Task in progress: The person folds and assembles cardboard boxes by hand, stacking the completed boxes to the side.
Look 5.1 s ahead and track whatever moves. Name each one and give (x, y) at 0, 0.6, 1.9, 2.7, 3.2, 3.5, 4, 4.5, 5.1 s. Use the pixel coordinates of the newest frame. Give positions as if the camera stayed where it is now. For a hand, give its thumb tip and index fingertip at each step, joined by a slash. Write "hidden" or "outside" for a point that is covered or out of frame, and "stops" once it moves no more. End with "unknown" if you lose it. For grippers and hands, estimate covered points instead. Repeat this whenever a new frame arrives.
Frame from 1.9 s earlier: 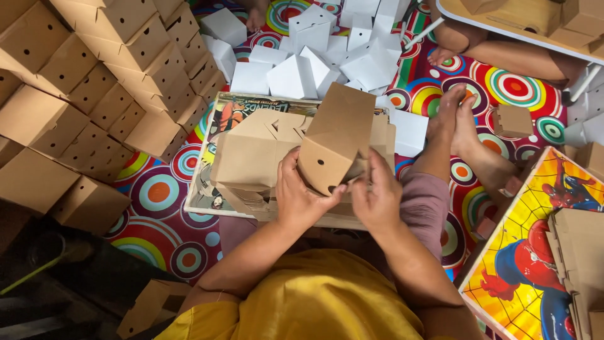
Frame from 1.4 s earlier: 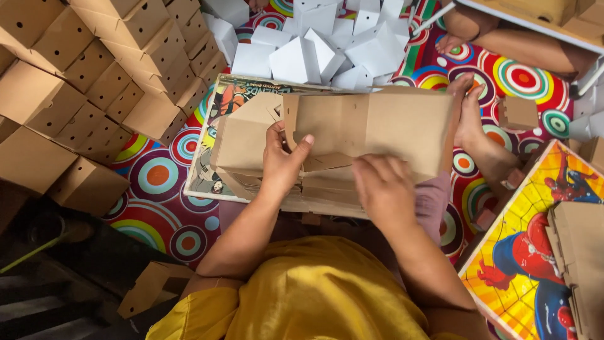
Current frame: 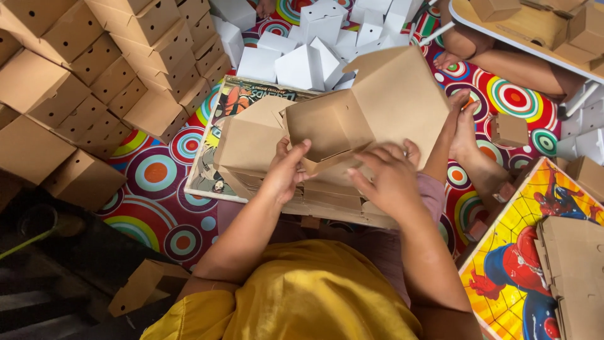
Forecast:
brown cardboard box: (363, 121) (347, 106) (327, 118) (310, 132) (296, 126) (297, 122) (320, 132) (321, 145) (295, 134)
left hand: (308, 140)/(295, 138) (317, 149)/(294, 142) (323, 180)/(324, 171) (298, 171)/(303, 163) (302, 163)/(300, 162) (280, 153)/(278, 151) (310, 173)/(309, 172) (262, 168)/(259, 157) (273, 153)/(258, 118)
right hand: (351, 170)/(356, 155) (341, 163)/(349, 164) (407, 169)/(395, 173) (332, 171)/(329, 172) (324, 170)/(322, 169) (366, 167)/(362, 162) (343, 179)/(338, 174) (365, 212)/(365, 197) (342, 179)/(351, 140)

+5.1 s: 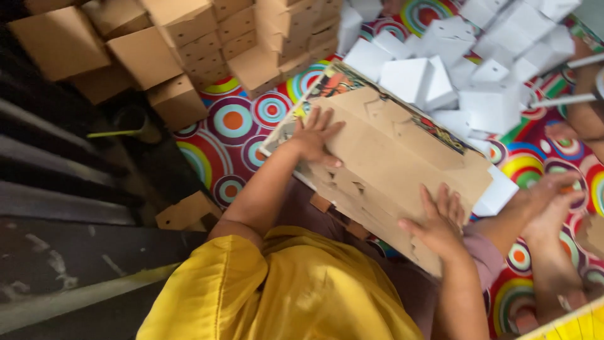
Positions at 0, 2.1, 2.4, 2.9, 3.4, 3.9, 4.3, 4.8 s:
brown cardboard box: (392, 170) (412, 269) stops
brown cardboard box: hidden (7, 54) (452, 111) (538, 267) (482, 256) (473, 238) (472, 244) (497, 262)
left hand: (342, 166)/(341, 125) (46, 86)/(14, 96) (414, 165)/(348, 66) outside/(487, 216) (423, 247)/(438, 228) (424, 232)/(427, 223) (456, 266)/(439, 216) (487, 333)/(437, 224)

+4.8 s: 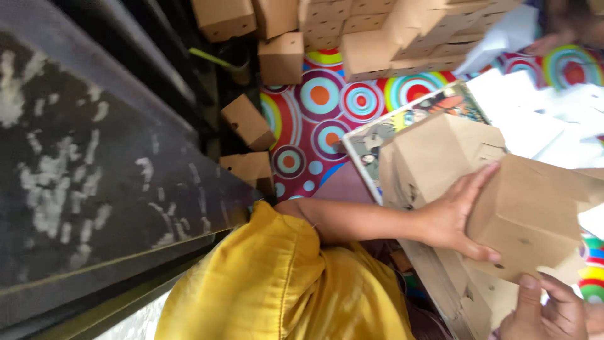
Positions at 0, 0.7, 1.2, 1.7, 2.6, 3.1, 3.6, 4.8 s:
brown cardboard box: (533, 217) (511, 230) (555, 228) (500, 202) (471, 186) (467, 182) (475, 183) (461, 194)
left hand: (492, 259)/(496, 161) (460, 251)/(485, 198) (483, 302)/(529, 303) (477, 227)/(476, 220) (466, 245)/(489, 238) (460, 221)/(460, 226) (467, 230)/(462, 234) (515, 199)/(509, 200)
right hand: (529, 275)/(536, 279) (510, 265)/(518, 265) (514, 247)/(518, 244) (497, 249)/(494, 253) (485, 282)/(488, 271) (487, 268)/(488, 273) (478, 258)/(481, 262) (566, 232)/(560, 230)

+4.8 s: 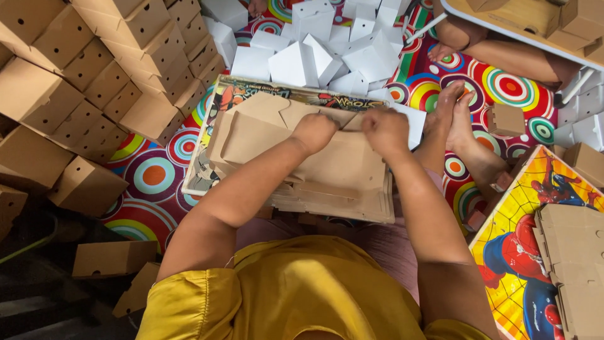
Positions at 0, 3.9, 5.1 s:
brown cardboard box: (307, 156) (292, 84) (292, 84)
brown cardboard box: hidden outside (377, 130)
left hand: (328, 129)/(327, 131) outside (339, 157)/(293, 92)
right hand: (367, 118)/(365, 119) (326, 144)/(318, 115) (424, 104)/(420, 90)

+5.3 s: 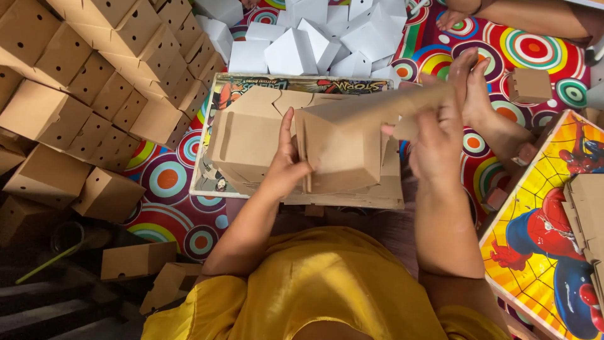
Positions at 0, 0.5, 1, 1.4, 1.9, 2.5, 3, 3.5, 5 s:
brown cardboard box: (354, 146) (316, 148) (333, 145) (342, 131) (384, 122) (330, 106) (306, 122) (323, 126) (305, 148)
left hand: (315, 168)/(289, 113) (270, 139)/(283, 146) (278, 142)/(293, 154) (246, 116)/(266, 110) (324, 169)/(321, 153) (336, 162)/(336, 156) (353, 179)/(339, 132) (322, 176)/(330, 152) (288, 177)/(282, 152)
right hand: (418, 106)/(424, 76) (357, 147)/(349, 138) (370, 151)/(357, 139) (366, 155)/(369, 155) (399, 128)/(397, 133) (339, 152)/(342, 140) (364, 139)/(361, 138) (374, 153)/(372, 150) (402, 183)/(395, 184)

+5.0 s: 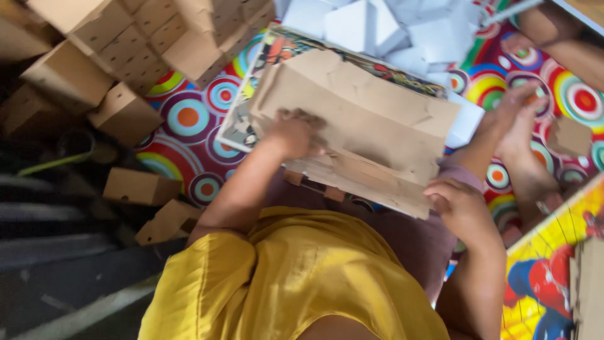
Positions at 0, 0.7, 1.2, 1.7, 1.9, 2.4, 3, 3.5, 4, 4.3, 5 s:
brown cardboard box: (354, 127) (335, 105) stops
brown cardboard box: (68, 76) (68, 76) (60, 71) outside outside (471, 104) (435, 186) (404, 173) (418, 125) (416, 128) (414, 118)
left hand: (323, 151)/(323, 124) (117, 36)/(110, 49) (74, 75)/(27, 93) (59, 61)/(3, 79) (197, 63)/(172, 61) (383, 175)/(372, 131) (410, 222)/(400, 106) (393, 159)/(382, 128) (399, 165)/(350, 144) (404, 196)/(377, 180) (347, 129)/(369, 111)
right hand: (433, 195)/(425, 192) (409, 158)/(416, 135) unknown

